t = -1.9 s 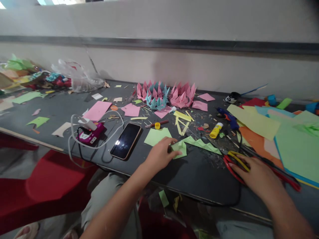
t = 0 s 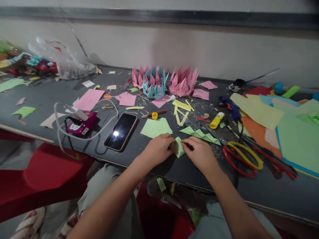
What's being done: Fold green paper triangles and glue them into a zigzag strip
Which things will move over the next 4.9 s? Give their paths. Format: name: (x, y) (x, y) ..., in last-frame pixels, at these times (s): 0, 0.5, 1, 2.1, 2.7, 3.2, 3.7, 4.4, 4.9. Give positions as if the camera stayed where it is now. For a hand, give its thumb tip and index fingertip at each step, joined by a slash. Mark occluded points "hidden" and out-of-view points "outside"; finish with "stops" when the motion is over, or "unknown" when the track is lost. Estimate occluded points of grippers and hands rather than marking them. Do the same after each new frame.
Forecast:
green paper square: (156, 127) (156, 127) (156, 127) (158, 127) (156, 127) (158, 127) (97, 122) hidden hidden
left hand: (174, 149)/(175, 145) (174, 149)/(176, 146) (174, 149)/(176, 146) (154, 134)/(150, 126) (154, 136)/(152, 119) (156, 136)/(153, 119) (104, 123)/(117, 125) outside (102, 127)/(106, 128)
right hand: (184, 143)/(180, 144) (182, 143)/(180, 146) (184, 149)/(182, 148) (182, 151)/(179, 147) stops

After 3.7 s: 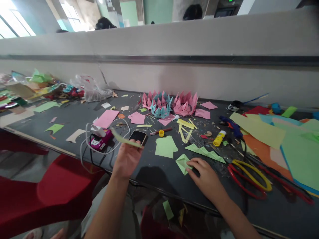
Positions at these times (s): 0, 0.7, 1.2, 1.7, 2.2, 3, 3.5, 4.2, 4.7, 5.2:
folded green paper piece: (183, 163) (183, 164) (183, 163) (186, 163) (188, 164) (195, 163) (199, 161) (199, 160) (197, 171) (198, 173)
green paper square: (126, 139) (37, 195) hidden hidden hidden hidden hidden hidden hidden hidden
left hand: (128, 140)/(135, 141) (56, 172)/(53, 170) (127, 143)/(129, 144) (186, 164)/(188, 155) (182, 161)/(188, 156) (193, 160)/(190, 159) (198, 168)/(196, 159) (197, 165)/(194, 152) (189, 169)/(197, 162) (190, 176)/(197, 175)
right hand: (189, 167)/(186, 165) (189, 167)/(186, 165) (189, 167)/(186, 165) (191, 165)/(188, 162) (193, 163)/(190, 161) (200, 160)/(201, 160) (202, 166)/(202, 163) (205, 162)/(203, 162) (205, 170)/(201, 170) (208, 173)/(198, 172)

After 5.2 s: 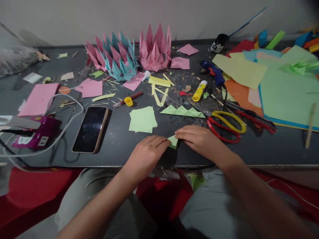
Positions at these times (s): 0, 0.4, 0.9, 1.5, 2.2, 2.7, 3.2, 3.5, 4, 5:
green zigzag paper strip: (182, 112) (182, 112) (182, 112) (182, 112) (182, 112) (182, 105) stops
clear plastic packet: hidden hidden hidden hidden (179, 105) (187, 113) (311, 105) (280, 104) (277, 110) (277, 110)
left hand: (163, 148)/(171, 144) (165, 152)/(170, 148) (187, 176)/(177, 144) (173, 150)/(173, 146) (173, 153)/(173, 150) (171, 153)/(172, 149) (172, 151)/(174, 146) (173, 151)/(173, 150) (174, 151)/(169, 152) (168, 142)/(168, 146)
right hand: (183, 137)/(173, 139) (187, 141)/(173, 140) (182, 146)/(174, 139) (180, 147)/(175, 144) (192, 126)/(190, 120) (213, 120)/(204, 119) (307, 111)/(288, 120) (279, 119)/(283, 120) (179, 149)/(176, 151) (178, 143)/(180, 146)

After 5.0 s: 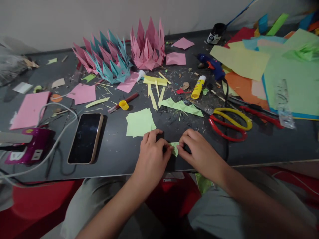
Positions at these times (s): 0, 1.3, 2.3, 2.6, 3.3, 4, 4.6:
folded green paper piece: (174, 148) (175, 137) (190, 125) (195, 122) stops
green paper square: (140, 122) (140, 122) (141, 120) (139, 119) (180, 143) (188, 146) (188, 147)
left hand: (168, 146)/(168, 150) (179, 143)/(171, 140) (147, 128)/(138, 115) (144, 127)/(139, 116) (174, 139)/(170, 126) (175, 149)/(185, 149) (176, 155)/(183, 153)
right hand: (179, 145)/(182, 149) (181, 145)/(180, 140) (196, 128)/(194, 120) (201, 125)/(201, 116) (186, 144)/(182, 143) (206, 139)/(194, 143) (207, 147)/(196, 145)

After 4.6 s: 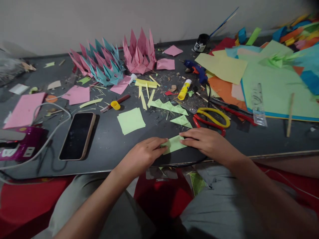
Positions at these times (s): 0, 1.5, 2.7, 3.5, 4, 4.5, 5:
green paper square: (173, 144) (170, 145) (174, 142) (166, 149) (165, 149) (166, 150) (167, 150)
left hand: (161, 151)/(168, 150) (162, 157)/(168, 145) (161, 142)/(166, 141) (159, 137)/(155, 145) (159, 145)/(159, 146) (161, 150)/(165, 145) (161, 150)/(165, 148)
right hand: (189, 143)/(181, 142) (176, 141)/(173, 136) (181, 133)/(187, 138) (172, 138)/(178, 144) (172, 140)/(171, 143) (177, 146)/(171, 146) (177, 146)/(171, 148)

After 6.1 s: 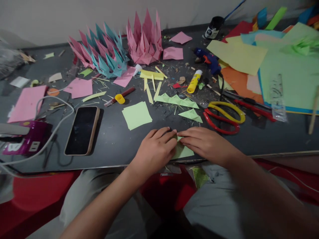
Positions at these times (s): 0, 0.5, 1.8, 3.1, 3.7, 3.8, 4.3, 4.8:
green paper square: (181, 148) (181, 145) (179, 148) (174, 136) (175, 136) (176, 136) stops
left hand: (174, 146)/(177, 142) (173, 147)/(174, 144) (172, 164)/(177, 145) (169, 146)/(171, 145) (172, 156)/(175, 148) (171, 159)/(175, 147) (172, 156)/(174, 149) (173, 150)/(173, 144)
right hand: (185, 143)/(178, 143) (185, 143)/(182, 142) (181, 146)/(174, 138) (179, 140)/(182, 145) (179, 140)/(183, 143) (178, 141)/(184, 142) (189, 141)/(189, 136) (194, 143)/(180, 138)

